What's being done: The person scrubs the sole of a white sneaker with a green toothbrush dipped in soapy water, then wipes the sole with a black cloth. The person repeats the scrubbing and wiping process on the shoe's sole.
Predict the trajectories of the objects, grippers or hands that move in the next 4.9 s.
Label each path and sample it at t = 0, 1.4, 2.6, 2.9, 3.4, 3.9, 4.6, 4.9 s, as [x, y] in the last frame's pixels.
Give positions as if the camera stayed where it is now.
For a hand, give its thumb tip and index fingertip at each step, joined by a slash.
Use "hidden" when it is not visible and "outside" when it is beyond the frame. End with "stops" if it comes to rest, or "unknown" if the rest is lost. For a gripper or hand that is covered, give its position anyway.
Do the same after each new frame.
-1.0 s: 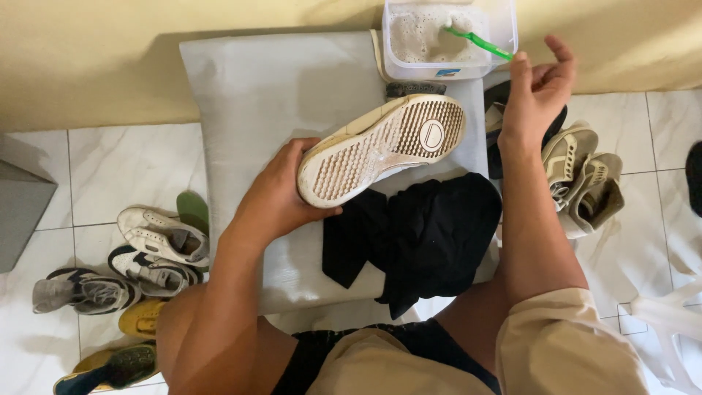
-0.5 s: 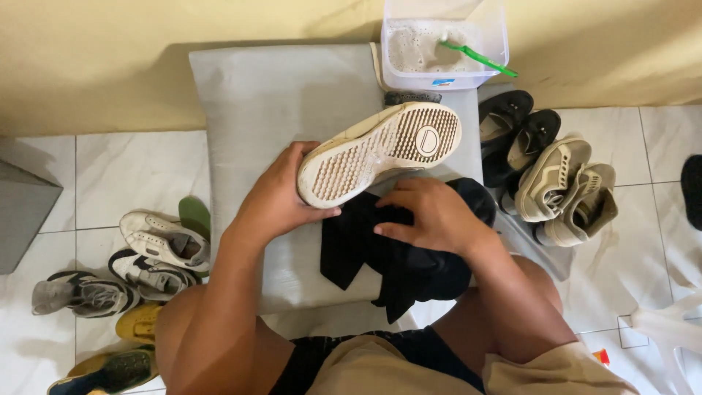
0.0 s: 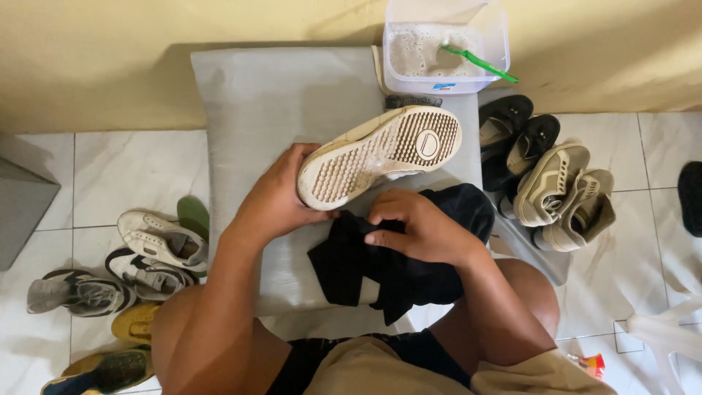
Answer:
black cloth: [406, 255] [429, 226] [423, 230] [424, 231] [426, 234] [430, 222] [422, 227] [422, 229]
right hand: [366, 235]/[374, 231] [429, 146]/[440, 100] [412, 160]/[409, 109] [412, 165]/[406, 111] [414, 178]/[404, 120] [442, 139]/[454, 88] [415, 143]/[411, 93] [414, 148]/[402, 106]

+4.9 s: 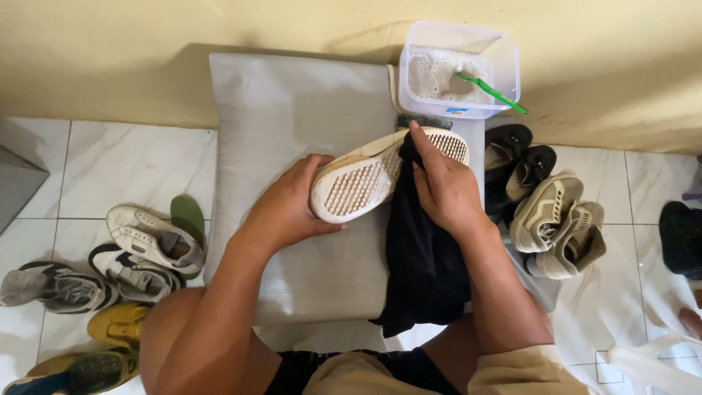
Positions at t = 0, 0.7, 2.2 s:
right hand: [421, 168]/[415, 127] [413, 188]/[397, 152] [414, 183]/[401, 146]

